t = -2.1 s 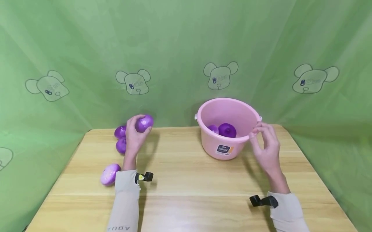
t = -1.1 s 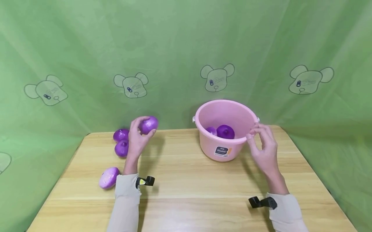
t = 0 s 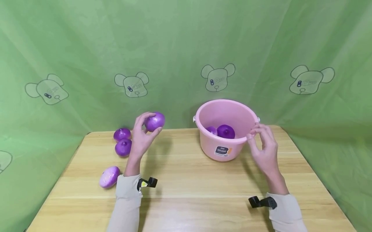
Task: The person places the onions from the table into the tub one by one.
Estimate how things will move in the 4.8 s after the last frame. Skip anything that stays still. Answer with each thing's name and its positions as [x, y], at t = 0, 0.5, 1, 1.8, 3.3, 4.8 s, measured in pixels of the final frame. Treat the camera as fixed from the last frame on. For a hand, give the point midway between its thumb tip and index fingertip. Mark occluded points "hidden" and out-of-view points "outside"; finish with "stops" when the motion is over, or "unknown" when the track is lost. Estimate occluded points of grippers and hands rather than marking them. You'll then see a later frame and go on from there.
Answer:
purple onion: [154, 122] [158, 121] [161, 121] [165, 121] [188, 116] [217, 121]
left hand: [167, 122] [171, 122] [174, 122] [178, 121] [202, 117] [230, 121]

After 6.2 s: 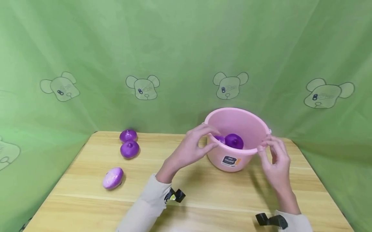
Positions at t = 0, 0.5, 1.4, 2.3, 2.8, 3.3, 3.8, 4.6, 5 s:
left hand: [228, 140] [209, 147] [159, 159] [137, 170] [132, 174] [131, 175] [132, 176] [134, 176] [134, 172]

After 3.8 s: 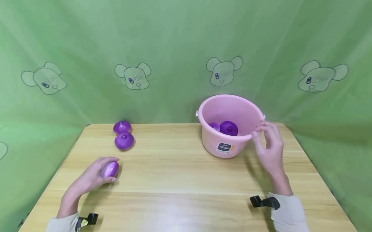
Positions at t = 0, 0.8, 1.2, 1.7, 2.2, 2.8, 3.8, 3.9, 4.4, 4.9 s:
purple onion with pale base: [109, 170] [110, 170] [110, 168] [110, 163] [113, 155] [118, 145] [127, 135] [128, 135] [134, 132] [142, 130]
left hand: [128, 168] [130, 168] [130, 164] [129, 158] [133, 150] [138, 141] [146, 132] [147, 131] [154, 129] [160, 126]

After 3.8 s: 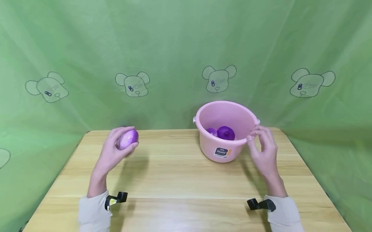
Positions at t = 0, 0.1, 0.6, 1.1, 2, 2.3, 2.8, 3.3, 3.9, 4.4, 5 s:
purple onion with pale base: [127, 140] [128, 139] [134, 136] [141, 135] [157, 131] [163, 131] [170, 129] [176, 127] [185, 123] [194, 122] [207, 118]
left hand: [146, 136] [147, 136] [153, 134] [159, 131] [173, 127] [179, 127] [186, 125] [192, 123] [202, 121] [211, 120] [223, 117]

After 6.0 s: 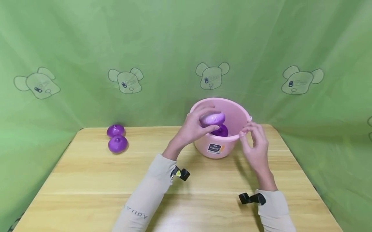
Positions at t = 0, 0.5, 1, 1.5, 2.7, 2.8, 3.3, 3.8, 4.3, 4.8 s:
purple onion with pale base: [213, 119] [229, 131] stops
left hand: [227, 119] [228, 125] [222, 127] [212, 128] [179, 124] [178, 124] [171, 123] [160, 123] [156, 126] [148, 129]

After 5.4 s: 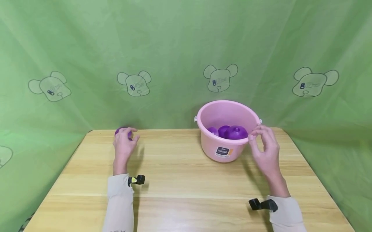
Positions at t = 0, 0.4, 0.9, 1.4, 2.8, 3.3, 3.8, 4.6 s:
purple onion: [125, 148] [125, 148] [127, 145] [126, 145] [125, 138] [124, 135] [124, 135] [127, 131]
left hand: [148, 133] [144, 136] [142, 140] [143, 142] [141, 135] [140, 133] [141, 131] [145, 126]

